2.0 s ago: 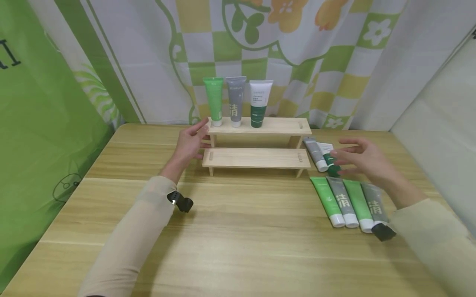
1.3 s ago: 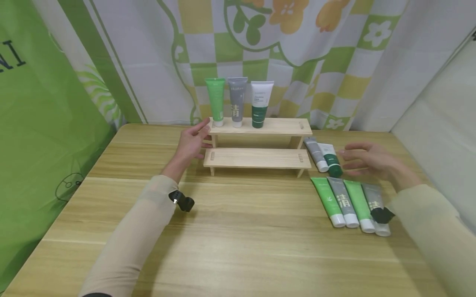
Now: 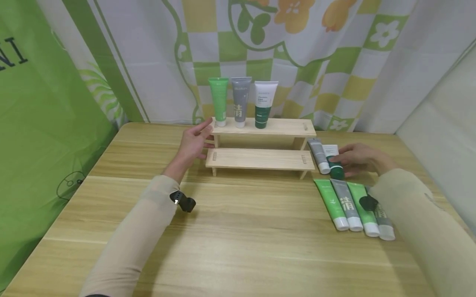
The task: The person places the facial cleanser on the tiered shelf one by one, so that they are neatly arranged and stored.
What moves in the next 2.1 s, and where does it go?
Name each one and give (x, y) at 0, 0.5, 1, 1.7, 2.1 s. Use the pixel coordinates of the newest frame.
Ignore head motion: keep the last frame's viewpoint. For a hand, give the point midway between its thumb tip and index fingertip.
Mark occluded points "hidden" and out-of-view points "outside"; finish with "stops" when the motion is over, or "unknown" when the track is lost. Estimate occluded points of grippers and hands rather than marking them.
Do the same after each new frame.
white and dark green cleanser tube: (334, 161) (334, 161) (335, 160) (339, 150) hidden
right hand: (336, 157) (336, 158) (337, 157) (341, 146) unknown

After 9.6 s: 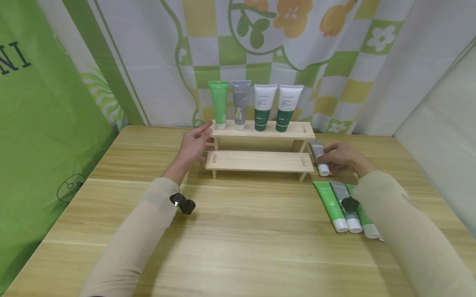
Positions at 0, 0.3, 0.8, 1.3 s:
plain gray cleanser tube: (320, 158) (323, 155) (330, 139) hidden
right hand: (322, 157) (325, 155) (332, 140) unknown

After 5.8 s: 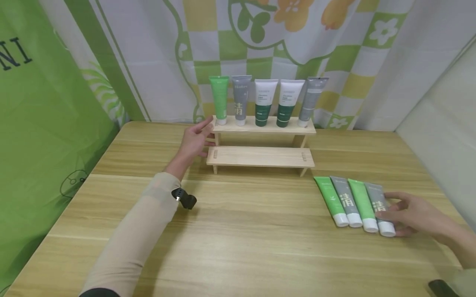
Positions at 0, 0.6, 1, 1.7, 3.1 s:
gray cleanser tube with large lettering: (380, 209) (380, 208) (380, 208) (366, 187) hidden
right hand: (382, 203) (382, 203) (384, 202) (367, 183) unknown

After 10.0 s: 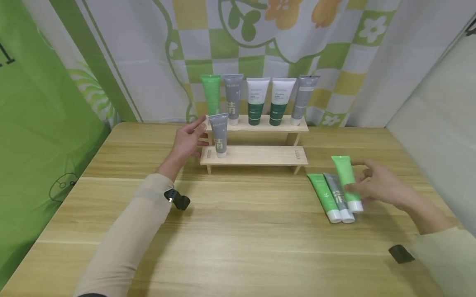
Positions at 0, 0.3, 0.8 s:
light green cleanser tube: (347, 182) (329, 172) hidden
right hand: (347, 175) (330, 163) unknown

